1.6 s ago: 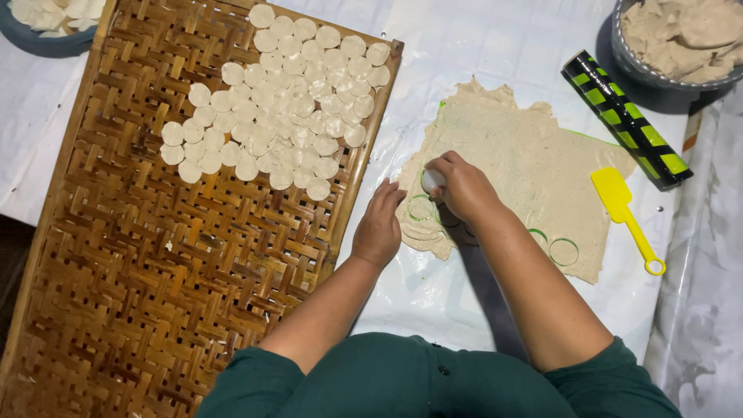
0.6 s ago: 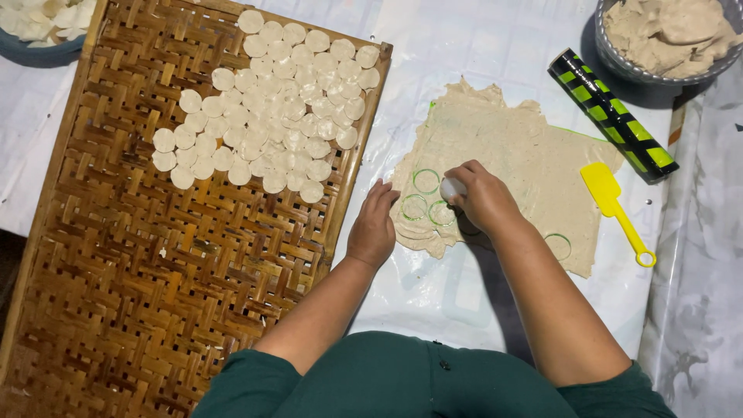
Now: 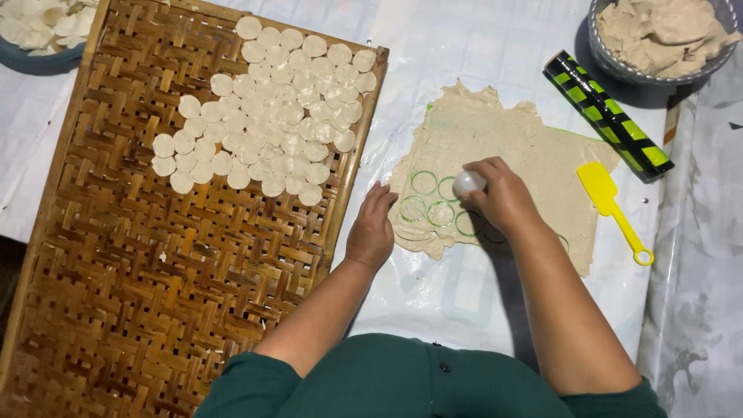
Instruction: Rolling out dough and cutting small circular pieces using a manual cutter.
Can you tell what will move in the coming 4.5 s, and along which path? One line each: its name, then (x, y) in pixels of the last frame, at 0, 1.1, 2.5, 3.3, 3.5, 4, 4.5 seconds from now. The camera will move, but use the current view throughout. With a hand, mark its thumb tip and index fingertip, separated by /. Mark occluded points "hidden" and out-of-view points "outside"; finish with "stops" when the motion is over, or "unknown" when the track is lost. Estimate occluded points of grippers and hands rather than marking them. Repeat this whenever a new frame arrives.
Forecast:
small white round dough cutter: (468, 183) (478, 198) (508, 204) (538, 198) (541, 212) (535, 214) (534, 213)
right hand: (467, 199)/(464, 171) (475, 210)/(474, 186) (501, 218)/(503, 193) (531, 213)/(539, 184) (538, 224)/(544, 197) (530, 225)/(535, 199) (528, 225)/(535, 197)

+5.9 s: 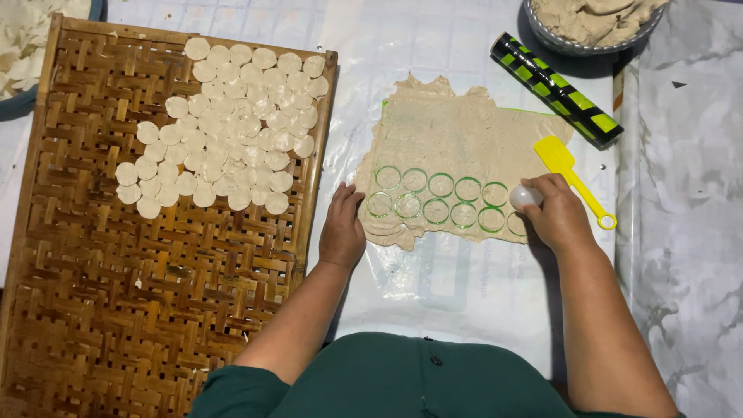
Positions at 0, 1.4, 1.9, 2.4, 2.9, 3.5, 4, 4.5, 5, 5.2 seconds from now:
small white round dough cutter: (525, 197) (591, 198) (595, 207) (564, 210) (561, 209) (555, 211) (557, 210) (479, 163) (402, 155) (399, 157)
right hand: (522, 210)/(526, 183) (581, 203)/(600, 190) (582, 218)/(614, 192) (561, 227)/(569, 194) (558, 227)/(558, 193) (555, 222)/(559, 196) (554, 222)/(559, 195) (480, 176)/(481, 144) (404, 165)/(398, 141) (400, 166)/(395, 143)

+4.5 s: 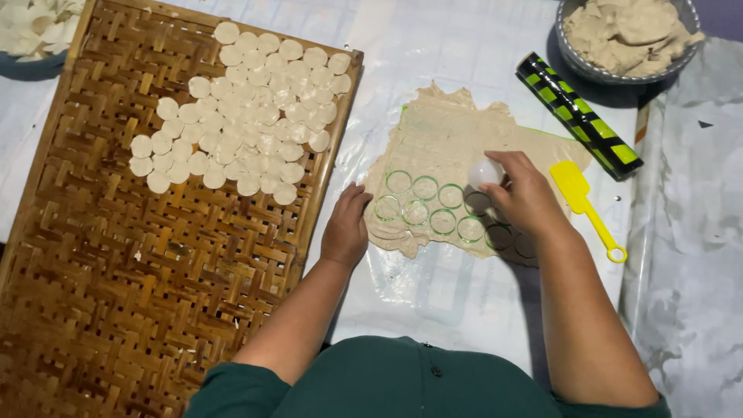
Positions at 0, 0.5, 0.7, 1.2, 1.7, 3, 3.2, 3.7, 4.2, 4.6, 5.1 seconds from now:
small white round dough cutter: (485, 174) (409, 158) (405, 159) (404, 158) (406, 159) (432, 163) (431, 165) (465, 165) (457, 174) (458, 172) (476, 166)
right hand: (484, 188)/(489, 156) (409, 168)/(407, 143) (405, 169)/(403, 145) (405, 169)/(403, 147) (407, 167)/(406, 145) (432, 176)/(431, 154) (432, 175)/(431, 153) (468, 173)/(468, 147) (458, 184)/(457, 160) (459, 183)/(459, 159) (476, 178)/(479, 152)

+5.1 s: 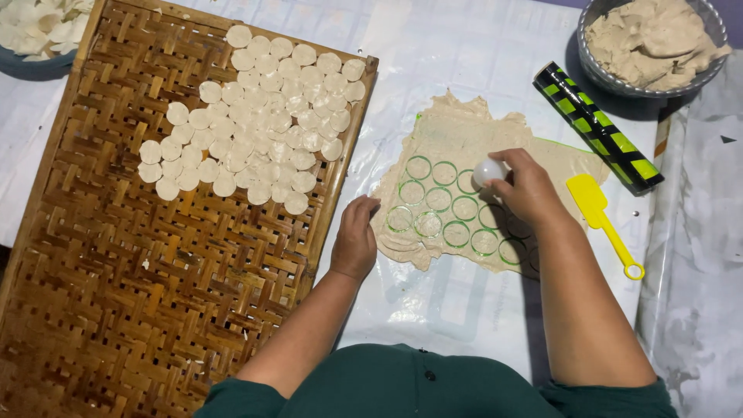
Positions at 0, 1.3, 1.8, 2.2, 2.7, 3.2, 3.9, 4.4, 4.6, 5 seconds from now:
small white round dough cutter: (489, 173) (497, 185) (533, 191) (525, 194) (524, 193) (523, 191) (556, 200) (554, 198) stops
right hand: (488, 185)/(492, 159) (495, 197)/(500, 172) (534, 200)/(540, 172) (522, 207)/(527, 180) (521, 207)/(528, 181) (523, 201)/(530, 176) (556, 211)/(563, 183) (553, 209)/(563, 183) (552, 209)/(562, 181) (547, 205)/(561, 182)

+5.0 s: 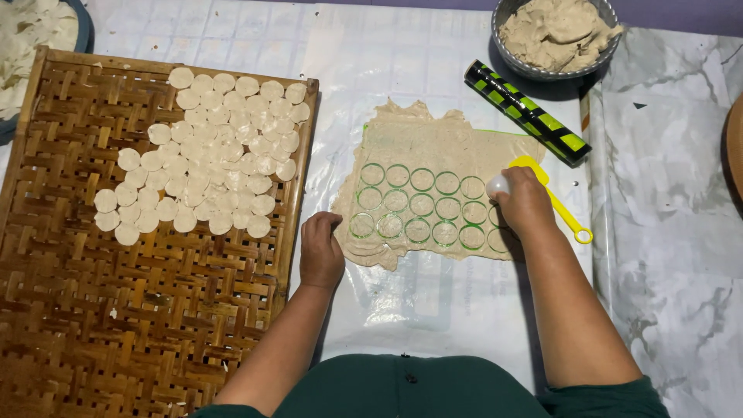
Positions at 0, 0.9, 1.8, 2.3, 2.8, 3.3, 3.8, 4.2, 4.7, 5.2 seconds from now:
small white round dough cutter: (498, 187) (501, 189) (529, 203) (525, 203) (526, 201) (528, 175) (523, 179) (522, 177) (519, 164) (502, 168)
yellow plastic spatula: (551, 197) (581, 199) stops
right hand: (496, 196)/(504, 173) (539, 206)/(553, 189) (525, 211)/(537, 187) (523, 211)/(531, 187) (524, 209)/(532, 185) (526, 185)/(535, 160) (524, 187)/(531, 164) (522, 186)/(531, 164) (519, 174)/(527, 147) (499, 181)/(506, 155)

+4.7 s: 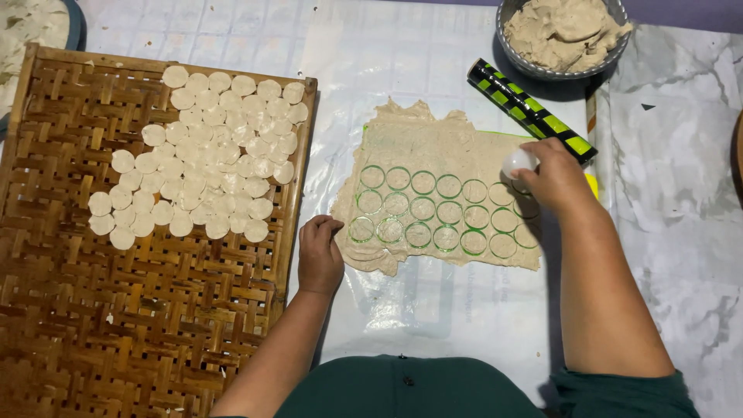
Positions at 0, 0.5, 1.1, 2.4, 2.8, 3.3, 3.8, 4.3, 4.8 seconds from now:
small white round dough cutter: (519, 164) (502, 168) (501, 168) (475, 168) (475, 167) (454, 163) (453, 166) (453, 166) (433, 161)
right hand: (519, 174)/(527, 147) (499, 181)/(506, 155) (502, 175)/(507, 154) (477, 179)/(476, 154) (479, 177)/(480, 153) (456, 172)/(455, 147) (455, 175)/(454, 151) (454, 176)/(454, 152) (436, 170)/(432, 146)

